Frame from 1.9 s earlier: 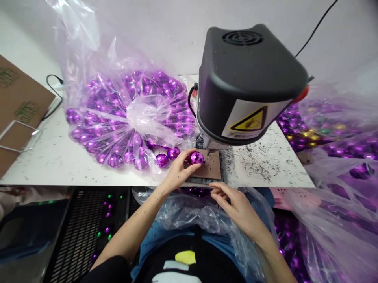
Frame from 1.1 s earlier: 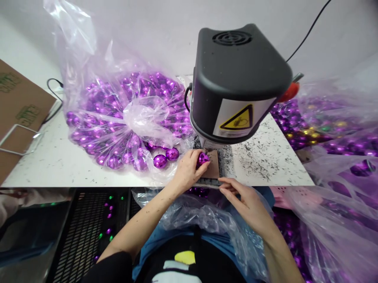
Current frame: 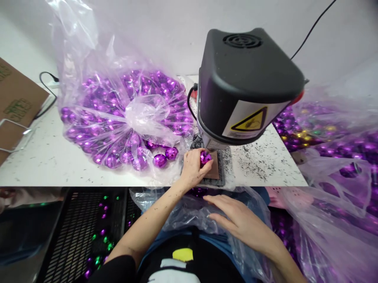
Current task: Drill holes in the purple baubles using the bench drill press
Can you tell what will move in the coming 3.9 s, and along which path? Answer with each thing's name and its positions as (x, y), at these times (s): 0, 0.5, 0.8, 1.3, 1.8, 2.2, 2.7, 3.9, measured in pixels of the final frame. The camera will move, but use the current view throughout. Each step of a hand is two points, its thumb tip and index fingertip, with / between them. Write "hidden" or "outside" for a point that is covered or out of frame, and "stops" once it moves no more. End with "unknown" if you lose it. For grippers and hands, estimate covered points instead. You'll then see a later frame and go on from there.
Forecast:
purple faceted bauble: (206, 159) (162, 169) (155, 178) (189, 167) (201, 160) (204, 160) stops
drill press feed lever with red knob: (298, 97) (298, 97) (298, 97) (298, 97) (298, 97) (298, 97) (298, 97) (267, 164)
left hand: (210, 160)/(207, 154) (173, 168)/(167, 161) (156, 180)/(153, 171) (187, 162)/(191, 158) (207, 165)/(201, 152) (210, 165)/(205, 153) stops
right hand: (210, 214)/(203, 198) (220, 222)/(214, 212) (225, 250)/(215, 229) (215, 198)/(211, 192) (217, 203)/(211, 197) (230, 202)/(223, 191) (304, 66)/(276, 86) (257, 161)/(253, 155)

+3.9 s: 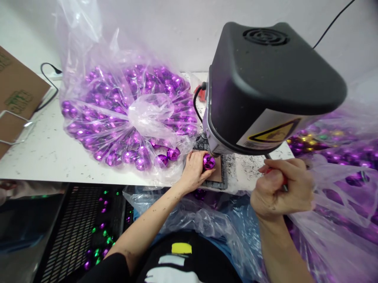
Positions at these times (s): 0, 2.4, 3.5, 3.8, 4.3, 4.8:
purple faceted bauble: (209, 161) (73, 78) (73, 78) (73, 78) (73, 78) (76, 82)
left hand: (214, 168)/(210, 156) (130, 163)/(137, 162) (60, 120)/(52, 125) (59, 120)/(51, 125) (59, 123)/(49, 125) (71, 125)/(53, 125)
right hand: (267, 169)/(263, 162) (195, 241)/(184, 221) (0, 32)/(5, 31) (34, 56)/(45, 56) (67, 81)/(76, 80) (67, 82)/(74, 80)

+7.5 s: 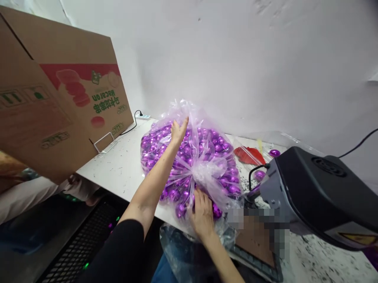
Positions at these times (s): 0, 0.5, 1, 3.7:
pinkish plastic bag of purple baubles: (189, 161) (193, 169) (197, 171) (193, 160)

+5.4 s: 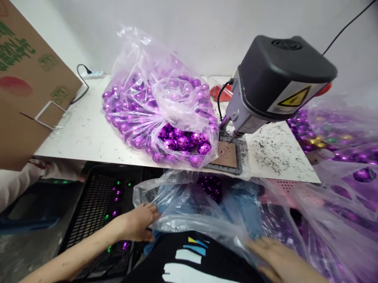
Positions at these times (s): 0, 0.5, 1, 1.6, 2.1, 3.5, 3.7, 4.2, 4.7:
purple faceted bauble: hidden hidden hidden hidden hidden (196, 102) (186, 96) (219, 159) (229, 186)
clear plastic collection bag: (204, 212) (222, 201) stops
left hand: (154, 234)/(161, 219) (182, 281)/(202, 256) unknown
right hand: (262, 261)/(243, 245) (254, 225)/(240, 213) (234, 169)/(242, 152) (235, 170)/(242, 151) (243, 159)/(244, 150) (201, 179)/(188, 164) (194, 172)/(189, 156) (229, 186)/(222, 179) (212, 206)/(211, 204)

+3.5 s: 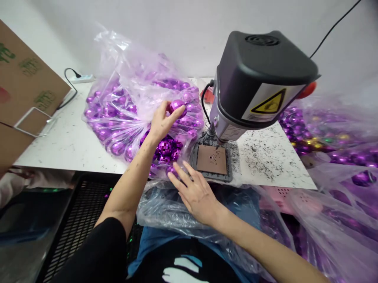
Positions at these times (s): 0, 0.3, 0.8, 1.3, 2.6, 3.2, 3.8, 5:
purple faceted bauble: (177, 108) (170, 101) (204, 169) (214, 199) (206, 151) (207, 154) (206, 150) (213, 154)
left hand: (182, 107)/(176, 110) (177, 99)/(171, 102) (206, 173)/(208, 161) (209, 200)/(215, 194) (210, 155)/(205, 145) (213, 158)/(207, 144) (212, 155)/(207, 143) (218, 160)/(214, 147)
right hand: (185, 191)/(169, 175) (180, 182)/(174, 164) (211, 202)/(204, 194) (189, 227)/(188, 225) (236, 226)/(225, 209) (232, 221)/(222, 205) (233, 222)/(223, 207) (282, 163)/(271, 152)

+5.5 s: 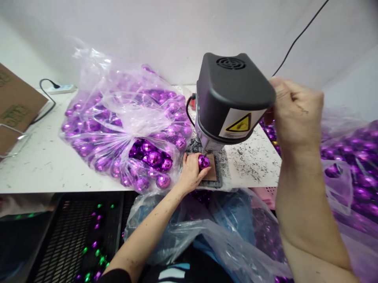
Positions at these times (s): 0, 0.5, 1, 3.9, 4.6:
purple faceted bauble: (163, 181) (163, 181) (163, 181) (191, 164) (197, 159)
drill press feed lever with red knob: (276, 104) (274, 147) (261, 166) (277, 103) (277, 102)
left hand: (208, 167)/(203, 155) (208, 167)/(204, 156) (209, 167)/(204, 156) (192, 162)/(191, 158) (201, 164)/(196, 151)
right hand: (274, 77)/(261, 104) (263, 139)/(260, 142) (245, 157)/(244, 156) (266, 84)/(264, 104) (267, 84)/(264, 103)

